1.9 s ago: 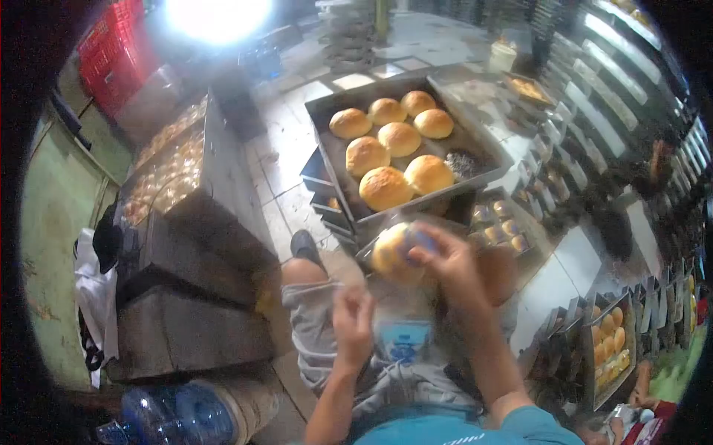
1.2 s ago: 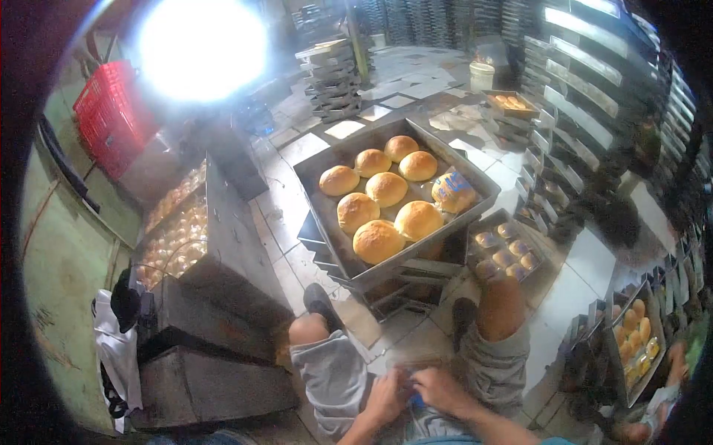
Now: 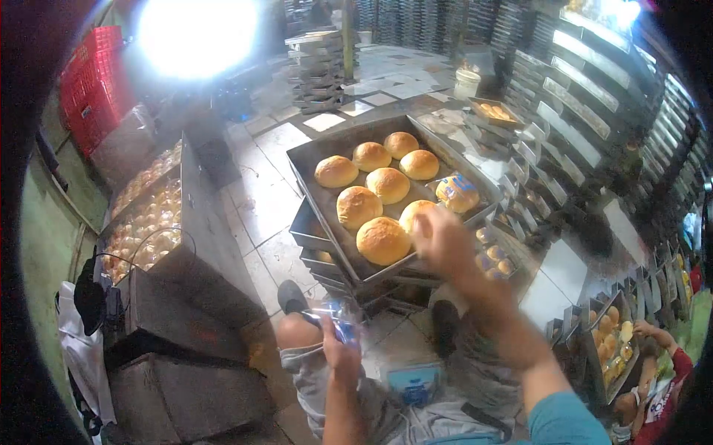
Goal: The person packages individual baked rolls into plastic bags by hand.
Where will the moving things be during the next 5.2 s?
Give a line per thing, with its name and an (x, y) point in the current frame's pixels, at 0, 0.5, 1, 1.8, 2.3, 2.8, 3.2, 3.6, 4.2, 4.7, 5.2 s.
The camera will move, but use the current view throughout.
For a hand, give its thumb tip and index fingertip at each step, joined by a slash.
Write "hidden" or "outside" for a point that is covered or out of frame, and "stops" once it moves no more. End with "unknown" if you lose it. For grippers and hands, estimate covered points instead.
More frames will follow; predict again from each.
golden baked roll: (417, 217) (427, 224) (473, 240) (363, 340) (341, 328) (348, 370) (361, 372) (337, 360) (339, 385) (409, 277) (432, 217)
clear plastic bag with blue print: (338, 323) (348, 317) (318, 317) (329, 323) (340, 326) (346, 369) (361, 370) (338, 361) (339, 385) (408, 277) (432, 215)
left hand: (325, 319)/(339, 311) (317, 318)/(333, 300) (300, 329)/(320, 306) (325, 343)/(354, 319) (305, 337)/(339, 315) (329, 392)/(315, 382) (327, 365)/(322, 366) (312, 382)/(312, 386) (316, 398)/(317, 407) (391, 378)/(385, 369) (406, 396)/(400, 386)
right hand: (418, 226)/(423, 222) (413, 209)/(424, 211) (492, 243)/(465, 234) (398, 381)/(382, 362) (415, 433)/(408, 434) (372, 368)/(368, 360) (371, 351)/(368, 348) (370, 355)/(366, 355) (363, 374)/(359, 380) (435, 295)/(435, 256) (410, 397)/(405, 381)

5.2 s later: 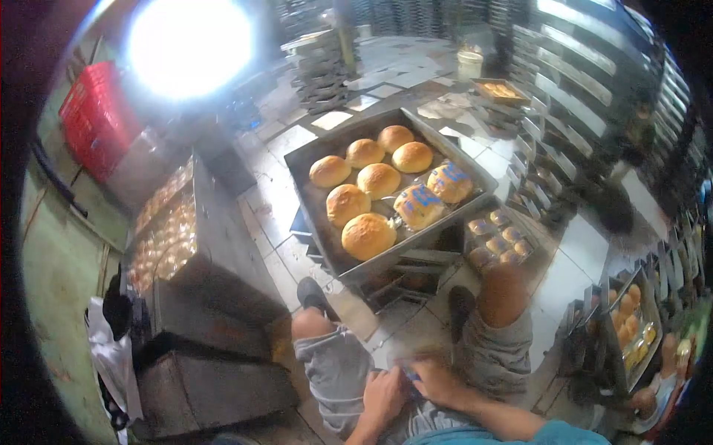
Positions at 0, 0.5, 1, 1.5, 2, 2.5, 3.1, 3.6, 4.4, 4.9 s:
golden baked roll: (368, 236) (368, 236) (368, 236) (368, 236) (368, 236) (368, 236) (350, 244) (394, 350) (361, 323) (337, 364)
clear plastic bag with blue print: (410, 376) (411, 364) (416, 374) (409, 361) (404, 350) (337, 317) (335, 314) (340, 316) (359, 324) (340, 366)
left hand: (406, 384)/(400, 374) (398, 351)/(399, 346) (398, 369)/(399, 364) (394, 362)/(394, 355) (413, 360)/(412, 332) (314, 317)/(327, 302) (309, 320)/(320, 302) (314, 321)/(331, 306) (337, 328)/(354, 307) (321, 382)/(343, 384)
right hand: (410, 386)/(405, 369) (424, 362)/(425, 354) (429, 357)/(430, 341) (421, 377)/(415, 360) (402, 375)/(394, 328) (348, 234)/(358, 222) (335, 225)/(349, 225) (405, 371)/(395, 341) (422, 429)/(421, 428) (365, 362)/(359, 358)

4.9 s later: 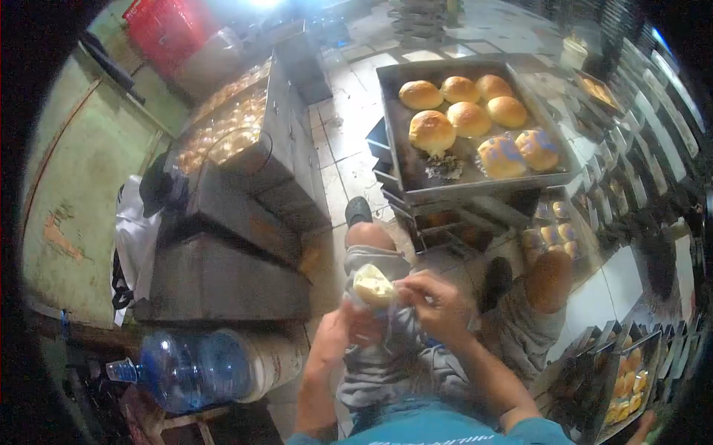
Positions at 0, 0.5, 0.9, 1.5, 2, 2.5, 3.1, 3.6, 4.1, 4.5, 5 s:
golden baked roll: (373, 286) (392, 294) (393, 293) (392, 295) (377, 295) (426, 221) (433, 167) stops
clear plastic bag with blue print: (373, 289) (392, 296) (394, 293) (394, 294) (377, 295) (427, 222) (434, 165) stops
clear plastic bag with blue print: hidden hidden hidden hidden hidden hidden (435, 327) (449, 312) (435, 291) (378, 225) (375, 224)
left hand: (350, 300)/(369, 309) (350, 292)/(350, 289) (366, 269)/(358, 274) (350, 269)/(346, 274) (354, 302)/(347, 294) (406, 278)/(404, 264) (425, 332)/(425, 321) (438, 297)/(446, 285) (440, 301)/(437, 261) (359, 219)/(375, 210) (356, 221)/(373, 209)
right hand: (404, 291)/(399, 286) (420, 286)/(416, 280) (418, 258)/(415, 258) (418, 259)/(418, 263) (402, 287)/(393, 293) (436, 239)/(453, 190) (439, 334)/(438, 323) (451, 328)/(449, 296) (423, 321)/(438, 265) (419, 159)/(440, 127) (400, 122)/(409, 113)

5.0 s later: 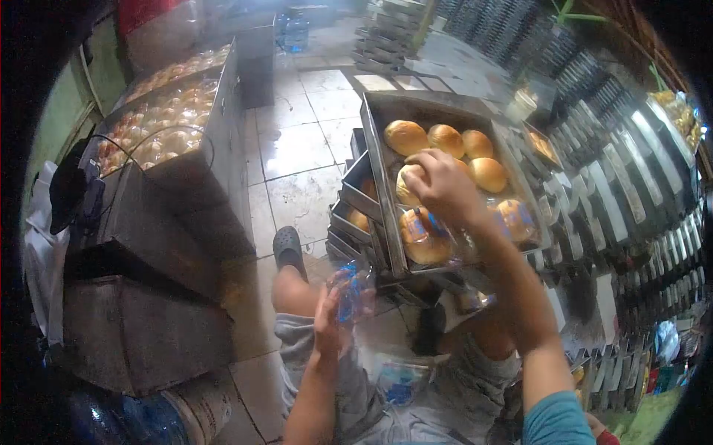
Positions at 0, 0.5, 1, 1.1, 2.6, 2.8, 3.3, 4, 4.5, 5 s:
golden baked roll: (413, 184) (457, 184) (406, 393) (409, 378) (346, 354) (364, 360) (368, 367) (351, 363) (334, 355) (446, 277)
clear plastic bag with blue print: (351, 291) (357, 289) (327, 293) (318, 295) (340, 343) (357, 355) (364, 362) (349, 357) (332, 352) (445, 277)
left hand: (330, 289)/(346, 270) (341, 287)/(360, 272) (325, 305)/(350, 290) (316, 312)/(347, 296) (351, 374)/(346, 364) (336, 389)/(337, 378) (367, 362)/(361, 363) (338, 345)/(326, 348) (337, 383)/(320, 355) (387, 367)/(385, 356)
right hand: (407, 176)/(413, 164) (478, 168)/(475, 164) (469, 389)/(416, 377) (458, 403)/(412, 380) (386, 366)/(384, 358) (412, 381)/(412, 376) (401, 347)/(397, 342) (387, 327)/(384, 332) (396, 357)/(380, 346) (520, 311)/(511, 273)

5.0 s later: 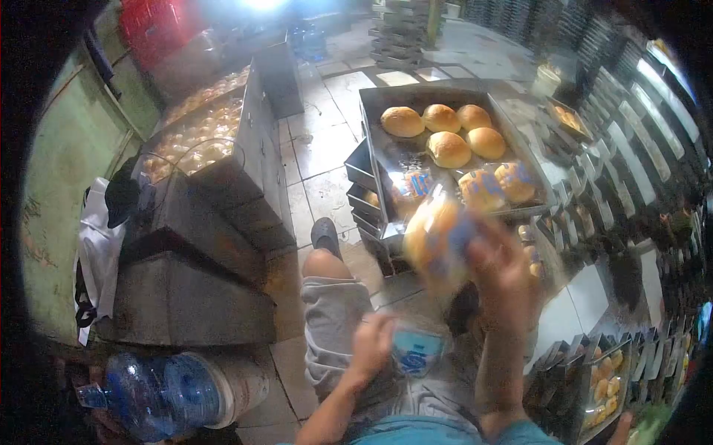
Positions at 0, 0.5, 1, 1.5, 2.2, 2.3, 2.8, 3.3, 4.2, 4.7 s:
golden baked roll: (439, 237) (409, 151) stops
golden baked roll: (448, 149) (448, 149) (448, 149) (448, 149) (450, 152) (454, 151) (461, 244) (389, 289) (337, 275) (352, 312)
clear plastic bag with blue print: (439, 237) (410, 149) stops
clear plastic bag with blue print: hidden (410, 350) (415, 335) (402, 321) (343, 250) (343, 248) (344, 243) (375, 266) (331, 276) (350, 314)
left hand: (391, 326)/(390, 316) (400, 354)/(399, 342) (419, 317)/(422, 312) (423, 313)/(421, 288) (308, 239)/(335, 221) (307, 238)/(334, 219) (319, 243)/(340, 229) (355, 283)/(386, 269) (312, 277)/(345, 259) (346, 324)/(335, 309)
right hand: (470, 243)/(469, 213) (413, 330)/(409, 319) (448, 339)/(450, 321) (401, 358)/(428, 300) (436, 127)/(451, 136) (445, 125)/(446, 131) (478, 258)/(466, 226) (398, 331)/(396, 305) (414, 410)/(410, 410) (381, 315)/(377, 307)

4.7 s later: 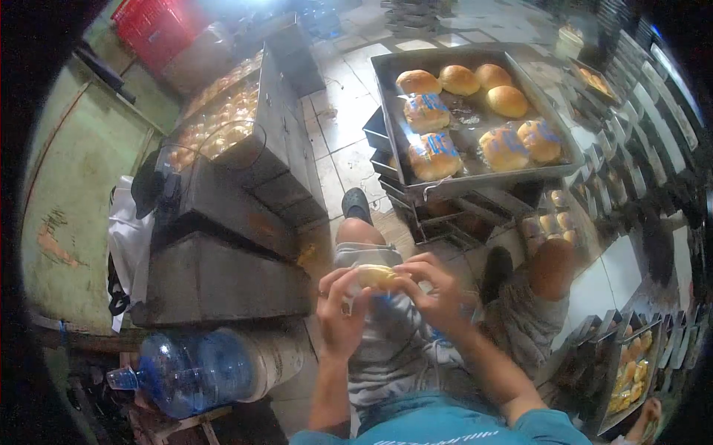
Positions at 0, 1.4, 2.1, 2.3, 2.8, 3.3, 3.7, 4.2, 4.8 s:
golden baked roll: (377, 277) (383, 281) (395, 258) (498, 164) (478, 109) stops
clear plastic bag with blue print: (377, 280) (385, 280) (396, 258) (500, 165) (478, 108) stops
clear plastic bag with blue print: hidden hidden hidden hidden (439, 316) (462, 303) (448, 293) (361, 214) (345, 200)
left hand: (367, 287)/(356, 272) (341, 245)/(336, 253) (380, 266)/(369, 238) (431, 304)/(428, 284) (428, 325)/(428, 314) (451, 275)/(457, 266) (444, 310)/(467, 273) (339, 215)/(357, 201) (319, 209)/(346, 189)
right hand: (402, 278)/(398, 270) (407, 236)/(406, 243) (413, 285)/(422, 235) (522, 188)/(533, 152) (433, 315)/(433, 300) (468, 300)/(470, 286) (431, 314)/(439, 266) (449, 197)/(443, 188) (498, 82)/(501, 88)

